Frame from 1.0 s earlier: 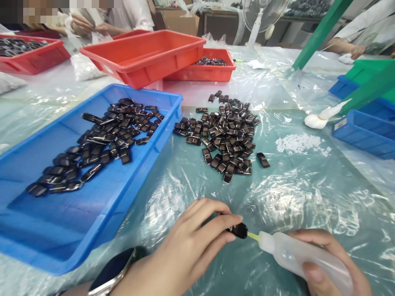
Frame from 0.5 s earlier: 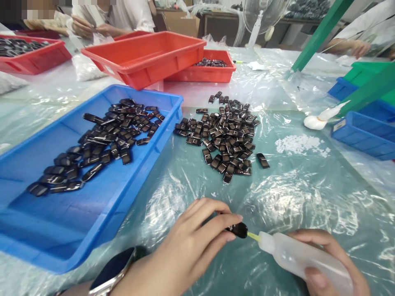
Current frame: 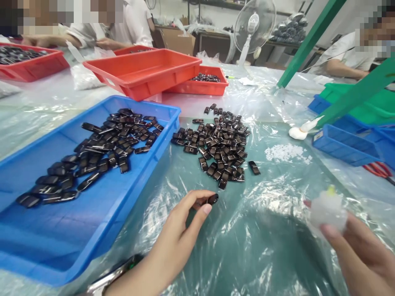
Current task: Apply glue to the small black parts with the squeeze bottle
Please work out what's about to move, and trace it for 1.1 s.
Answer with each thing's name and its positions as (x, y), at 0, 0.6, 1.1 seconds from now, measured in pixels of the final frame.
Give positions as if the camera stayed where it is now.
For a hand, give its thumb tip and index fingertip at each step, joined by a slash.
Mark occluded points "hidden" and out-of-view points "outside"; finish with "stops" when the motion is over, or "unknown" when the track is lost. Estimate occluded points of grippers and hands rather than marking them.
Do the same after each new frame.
small black plastic part: (210, 199) (202, 197) (211, 211)
left hand: (208, 203)/(215, 197) (202, 202)/(208, 194) (207, 215)/(217, 208)

